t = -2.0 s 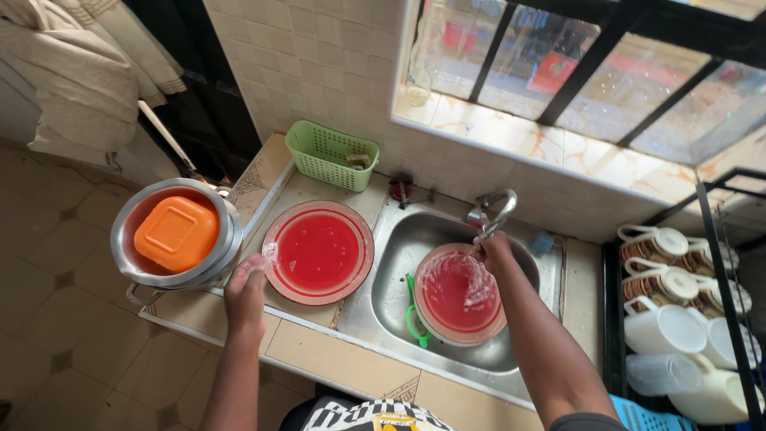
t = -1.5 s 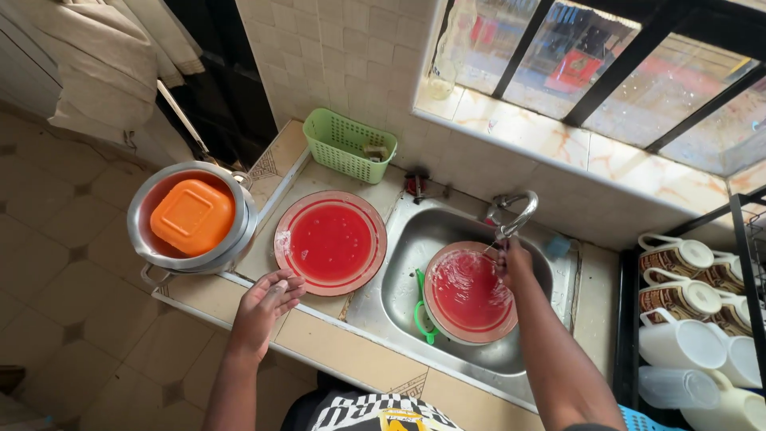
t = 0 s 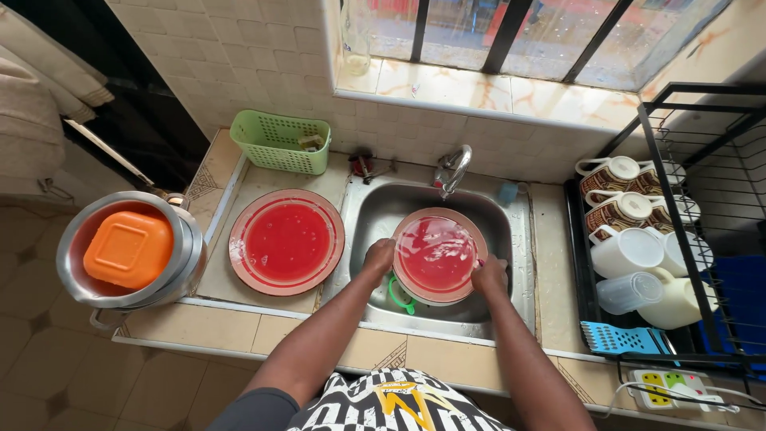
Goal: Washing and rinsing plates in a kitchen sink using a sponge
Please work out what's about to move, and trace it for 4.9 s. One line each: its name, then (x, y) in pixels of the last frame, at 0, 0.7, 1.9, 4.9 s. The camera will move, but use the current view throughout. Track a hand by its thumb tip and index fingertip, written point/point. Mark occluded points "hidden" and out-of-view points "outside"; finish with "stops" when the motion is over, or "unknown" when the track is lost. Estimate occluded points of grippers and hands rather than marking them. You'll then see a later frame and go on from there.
red plate with pink rim: (439, 255) (434, 258) (431, 259) (405, 262)
left hand: (393, 242)/(399, 248) (391, 246)/(392, 250) (384, 251)/(386, 248) (373, 283)/(375, 271)
right hand: (478, 266)/(484, 262) (467, 269)/(479, 269) (475, 253)/(476, 265) (669, 192)/(660, 181)

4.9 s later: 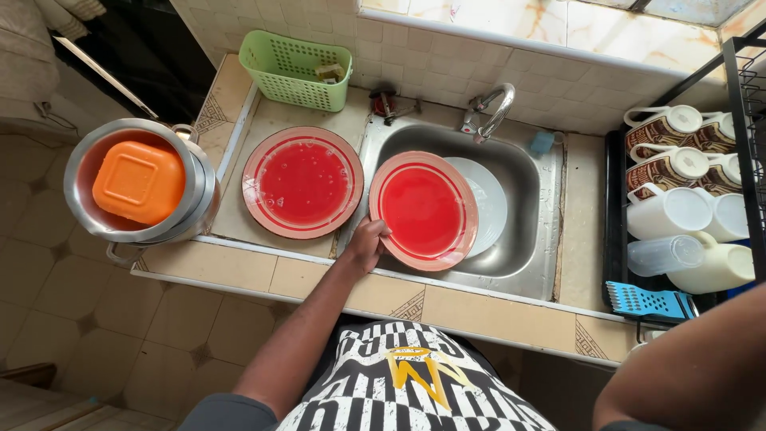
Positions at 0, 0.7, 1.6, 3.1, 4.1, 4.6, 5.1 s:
purple sponge cloth: hidden (421, 218) (435, 157) (377, 170) (479, 198) (400, 164) (379, 223)
left hand: (388, 230)/(390, 218) (386, 232)/(386, 224) (372, 205)/(389, 219) (359, 191)/(390, 199) (357, 197)/(385, 193) (360, 196)/(396, 204) (350, 201)/(385, 199)
right hand: (745, 145)/(735, 132) (421, 252)/(427, 228) (403, 205)/(417, 167) (361, 219)/(362, 182) (433, 247)/(459, 211) (374, 219)/(386, 174) (362, 289)/(363, 233)

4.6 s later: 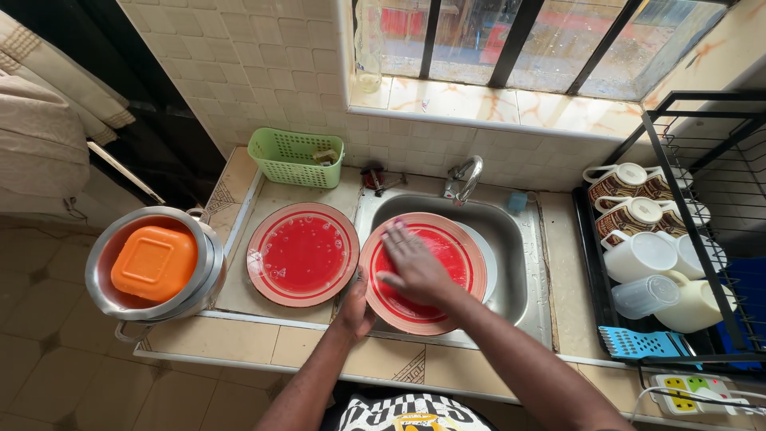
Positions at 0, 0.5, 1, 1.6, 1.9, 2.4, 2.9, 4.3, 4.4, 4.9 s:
red plate with pink rim: (423, 273) (413, 263) (412, 262) (420, 269) (417, 266) (407, 264) (421, 276) (410, 258) (410, 257) (424, 266)
purple sponge cloth: (395, 227) (380, 281) (452, 263) (390, 233) (375, 264) (435, 284) (425, 213) (424, 267) (417, 265) (408, 224)
left hand: (361, 259)/(394, 264) (352, 264)/(384, 261) (356, 264)/(379, 254) (360, 266)/(389, 258) (353, 267)/(383, 260) (354, 265)/(373, 252) (359, 264)/(392, 258) (351, 253)/(374, 247) (351, 253)/(374, 247) (367, 254)/(391, 251)
right hand: (375, 279)/(383, 237) (368, 346)/(366, 293) (424, 311)/(438, 267) (364, 288)/(375, 239) (354, 333)/(359, 274) (420, 342)/(424, 294) (403, 270)/(410, 224) (435, 274)/(430, 262) (424, 281)/(421, 266) (390, 265)/(400, 225)

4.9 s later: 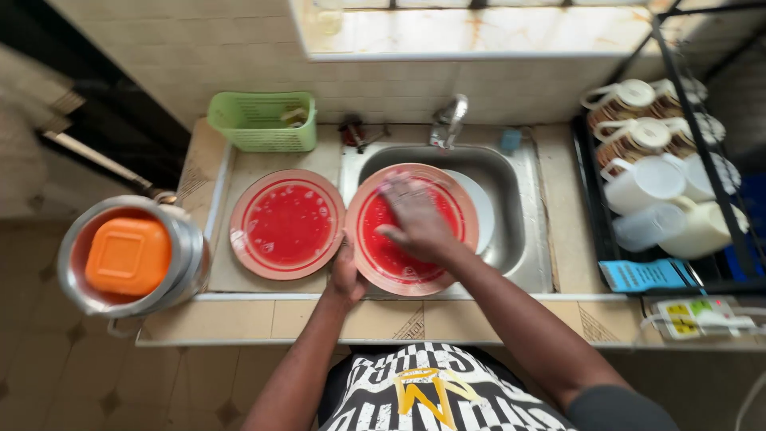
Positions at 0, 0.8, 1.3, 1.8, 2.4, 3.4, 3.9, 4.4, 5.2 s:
red plate with pink rim: (412, 229) (400, 222) (411, 223) (401, 219) (410, 233) (401, 225) (408, 237) (406, 232) (396, 222)
purple sponge cloth: (390, 186) (436, 207) (350, 209) (392, 255) (425, 182) (391, 263) (426, 184) (349, 232) (348, 244)
left hand: (349, 225)/(376, 217) (337, 224)/(365, 212) (335, 221)/(370, 215) (338, 226)/(367, 214) (347, 231)/(375, 220) (336, 232)/(369, 219) (342, 231)/(373, 219) (339, 229)/(371, 220) (331, 233)/(361, 228)
right hand: (376, 232)/(382, 188) (410, 256)/(435, 210) (341, 277)/(344, 217) (387, 323)/(383, 262) (409, 248)/(418, 191) (390, 329)/(382, 267) (409, 247)/(418, 194) (353, 301)/(348, 238) (350, 325)/(344, 258)

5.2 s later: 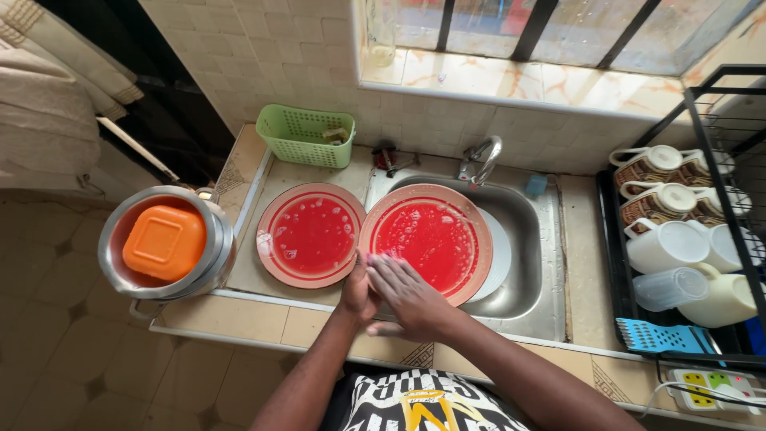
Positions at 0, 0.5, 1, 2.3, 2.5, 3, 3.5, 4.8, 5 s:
red plate with pink rim: (425, 245) (425, 246) (433, 255) (431, 246) (431, 246) (432, 247) (424, 245) (411, 239) (409, 243)
purple sponge cloth: (377, 260) (434, 271) (406, 207) (387, 270) (388, 269) (388, 270) (414, 279) (423, 268) (455, 233)
left hand: (362, 247)/(390, 246) (365, 245)/(387, 236) (371, 242)/(406, 249) (367, 240)/(395, 234) (367, 240)/(396, 233) (368, 241)/(395, 235) (366, 246)/(388, 235) (353, 244)/(379, 233) (352, 243)/(377, 235)
right hand: (368, 339)/(371, 273) (423, 329)/(428, 273) (384, 264)/(397, 213) (388, 333)/(382, 277) (389, 332)/(382, 277) (388, 332)/(383, 278) (407, 336)/(405, 283) (402, 321)/(417, 264) (426, 281)/(448, 239)

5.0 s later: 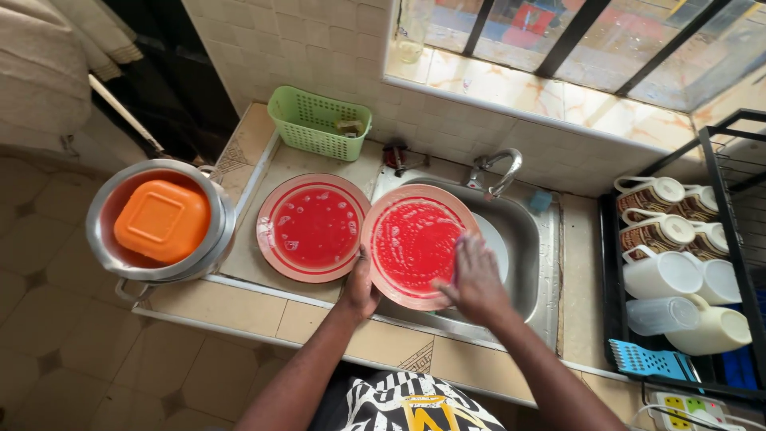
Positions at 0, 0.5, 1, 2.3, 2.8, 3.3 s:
red plate with pink rim: (420, 247) (434, 257) (424, 248) (432, 263) (426, 243) (436, 266)
purple sponge cloth: (464, 241) (378, 225) (411, 280) (426, 198) (380, 260) (487, 248)
left hand: (362, 241)/(386, 235) (368, 236)/(396, 236) (359, 242)/(393, 238) (368, 239)/(401, 237) (361, 242)/(394, 240) (378, 260)/(405, 250)
right hand: (430, 286)/(456, 245) (357, 290)/(372, 231) (395, 341)/(401, 279) (396, 254)/(416, 203) (368, 335)/(370, 271) (479, 281)/(483, 249)

